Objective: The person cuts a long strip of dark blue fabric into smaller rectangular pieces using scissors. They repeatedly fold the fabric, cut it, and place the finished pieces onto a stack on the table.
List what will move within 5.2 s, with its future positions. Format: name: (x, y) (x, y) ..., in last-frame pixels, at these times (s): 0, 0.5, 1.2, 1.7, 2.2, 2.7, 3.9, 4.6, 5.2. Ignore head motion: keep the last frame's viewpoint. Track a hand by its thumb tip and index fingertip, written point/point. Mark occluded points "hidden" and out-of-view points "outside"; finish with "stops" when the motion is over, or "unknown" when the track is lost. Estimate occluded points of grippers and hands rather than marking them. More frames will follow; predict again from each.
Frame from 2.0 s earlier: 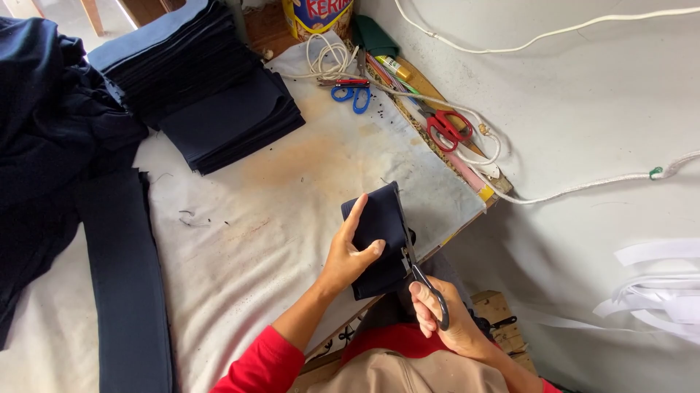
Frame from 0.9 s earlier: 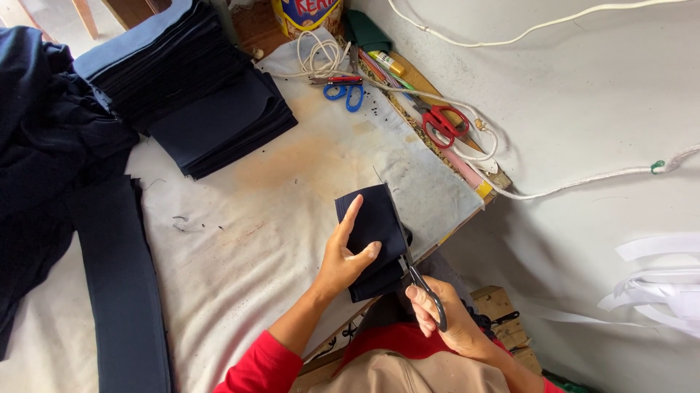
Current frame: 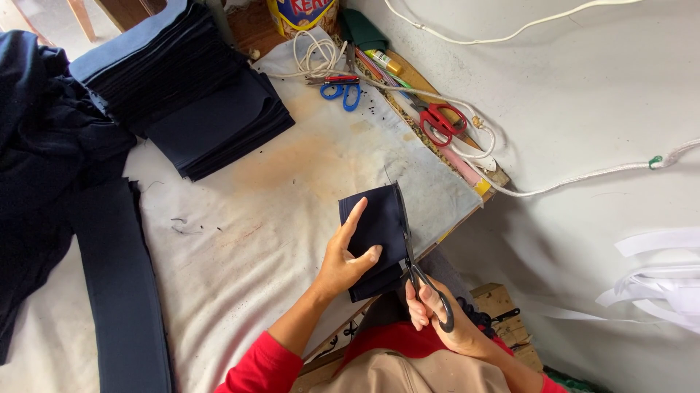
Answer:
black tailor scissors: (411, 262) (412, 260) (413, 253) (413, 256) (420, 161) (421, 156) stops
dark blue fabric strip: (376, 233) (375, 233) (381, 237) (381, 238) (321, 220) (313, 215) (414, 349) (250, 380) (410, 309)
left hand: (375, 248)/(364, 201) (374, 248)/(363, 200) (377, 254)/(372, 205) (379, 253)/(371, 205) (283, 196)/(246, 170) (268, 186)/(233, 164) (400, 337)/(406, 336) outside (386, 297)/(393, 295)
right hand: (421, 286)/(408, 299) (409, 285)/(418, 304) (417, 275)/(410, 291) (409, 275)/(415, 297) (428, 204)/(434, 182) (424, 254)/(416, 255) (411, 245)/(400, 252) (353, 198)/(356, 169) (454, 289)/(426, 268)

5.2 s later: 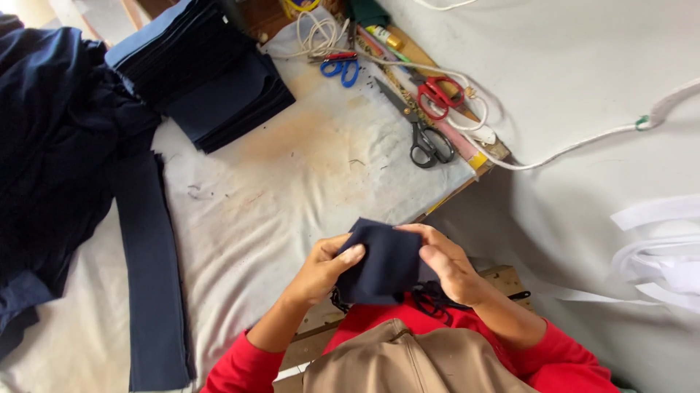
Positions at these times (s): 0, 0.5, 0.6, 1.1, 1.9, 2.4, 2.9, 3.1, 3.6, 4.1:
dark blue fabric strip: (383, 262) (390, 241) (383, 232) (366, 217) (363, 222) (368, 225) (384, 265) (388, 268) (402, 277) (415, 278)
left hand: (362, 251)/(370, 250) (355, 196)/(358, 170) (359, 196)/(354, 167) (343, 196)/(339, 164) (340, 191)/(350, 172) (341, 192)/(352, 179) (351, 269)/(371, 253) (352, 274)/(370, 256) (381, 282)/(391, 262) (407, 283)/(401, 270)
right hand: (423, 243)/(401, 225) (452, 270)/(434, 262) (434, 265)/(423, 242) (368, 186)/(373, 184) (359, 178)/(362, 177) (369, 189)/(373, 186) (412, 256)/(413, 252) (422, 257)/(414, 253) (425, 268)/(420, 266) (430, 274)/(427, 270)

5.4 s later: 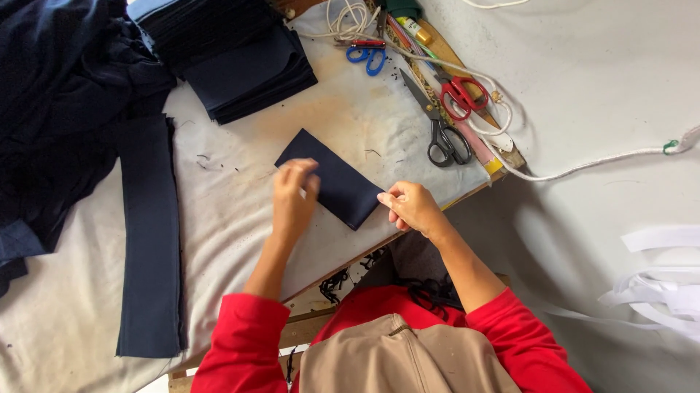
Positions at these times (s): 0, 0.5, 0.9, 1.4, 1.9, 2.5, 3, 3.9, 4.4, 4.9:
black tailor scissors: (436, 123) (436, 123) (436, 123) (436, 123) (438, 122) (451, 194) (423, 242) (419, 241) (420, 244) (442, 149)
dark blue fabric strip: (335, 180) (329, 180) (326, 174) (332, 176) (346, 181) (345, 181) (342, 178) (344, 179) (345, 178) (344, 191)
left hand: (314, 175)/(316, 165) (377, 277)/(374, 277) (383, 218)/(377, 197) (371, 212)/(370, 205) (381, 218)/(381, 207) (381, 222)/(381, 215) (378, 220)/(376, 219) (376, 228)/(375, 225) (380, 228)/(376, 226) (372, 241)/(375, 227)
right hand: (380, 196)/(385, 199) (389, 193)/(390, 198) (385, 190)/(393, 189) (383, 208)/(381, 205) (441, 148)/(453, 140) (451, 235)/(456, 217) (414, 288)/(433, 262) (412, 284)/(434, 257) (418, 279)/(436, 271) (447, 179)/(454, 164)

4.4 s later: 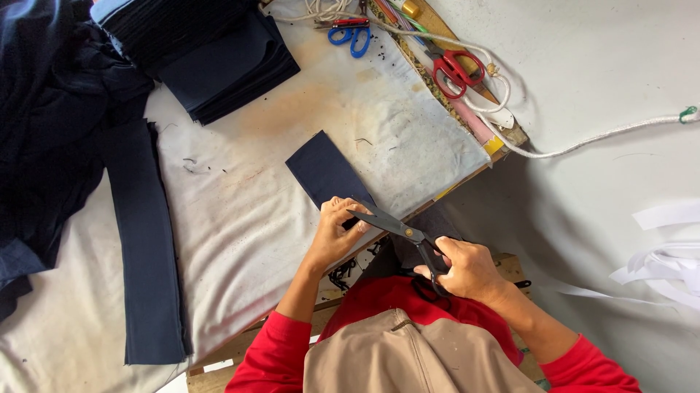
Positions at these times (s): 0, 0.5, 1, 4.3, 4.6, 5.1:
black tailor scissors: (417, 237) (438, 129) (441, 106) stops
dark blue fabric strip: (327, 176) (338, 182) (350, 172) (224, 51) stops
left hand: (374, 222)/(371, 219) (370, 234)/(371, 220) (393, 211)/(385, 203) (173, 252)/(177, 251) (182, 280)/(174, 270) (163, 291)/(160, 281)
right hand: (421, 268)/(439, 259) (446, 161)/(452, 145) (392, 195)/(393, 201) outside (376, 368)/(384, 383) (374, 326)/(379, 345)

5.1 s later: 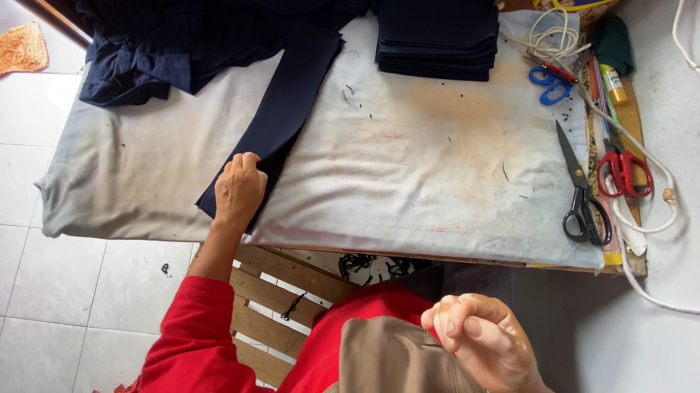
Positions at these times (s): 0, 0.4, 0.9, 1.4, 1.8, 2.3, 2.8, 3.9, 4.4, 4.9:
black tailor scissors: (580, 188) (580, 188) (580, 188) (580, 188) (578, 189) (579, 218) (531, 279) (500, 294) (503, 291) (500, 297)
dark blue fabric strip: (278, 122) (345, 177) (390, 288) (524, 156) (525, 154) (526, 158) (507, 146) (516, 154) stops
left hand: (251, 172)/(254, 163) (358, 229)/(366, 227) (355, 260)/(377, 243) (504, 169)/(509, 152) (504, 219)/(474, 210) (502, 227)/(489, 180) (484, 210)/(483, 187) (489, 231)/(496, 199) stops
right hand: (463, 322)/(455, 340) (414, 282)/(429, 243) (450, 312)/(452, 319) (542, 231)/(549, 223) (569, 220)/(582, 216) (565, 252)/(583, 248) (521, 297)/(519, 307) (491, 329)/(468, 322) (493, 326)/(470, 320) (485, 323)/(471, 335)

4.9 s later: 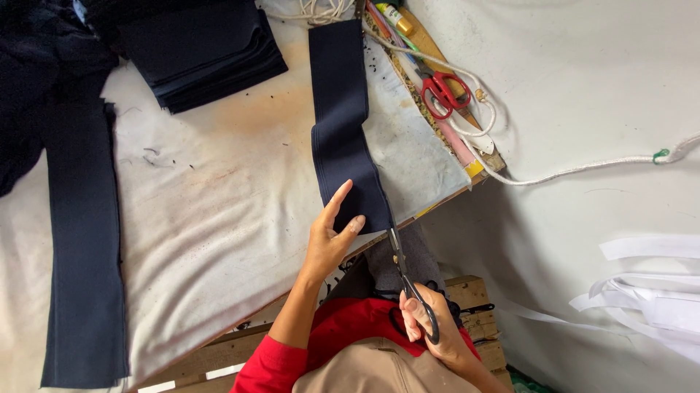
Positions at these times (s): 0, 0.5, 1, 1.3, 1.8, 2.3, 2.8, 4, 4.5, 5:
black tailor scissors: (401, 270) (403, 270) (394, 258) (386, 250) (386, 256) (384, 248) (382, 252) (387, 251) stops
dark blue fabric strip: (340, 130) (342, 130) (341, 129) (340, 129) (339, 129) (343, 132) (343, 132) (343, 134) (345, 135) (352, 147)
left hand: (360, 218)/(351, 183) (364, 211)/(358, 185) (359, 213)/(356, 180) (356, 216)/(353, 180) (354, 216)/(349, 177) (357, 224)/(348, 177) (357, 223)/(348, 176) (358, 227)/(352, 179) (358, 226)/(353, 179) (361, 234)/(361, 184)
right hand: (404, 299)/(403, 312) (399, 299)/(410, 316) (393, 294)/(388, 303) (389, 286)/(388, 300) (383, 289)/(391, 309) (389, 276)/(379, 287) (377, 278)/(388, 296) (386, 275)/(388, 293) (383, 277)/(388, 296) (394, 274)/(383, 286)

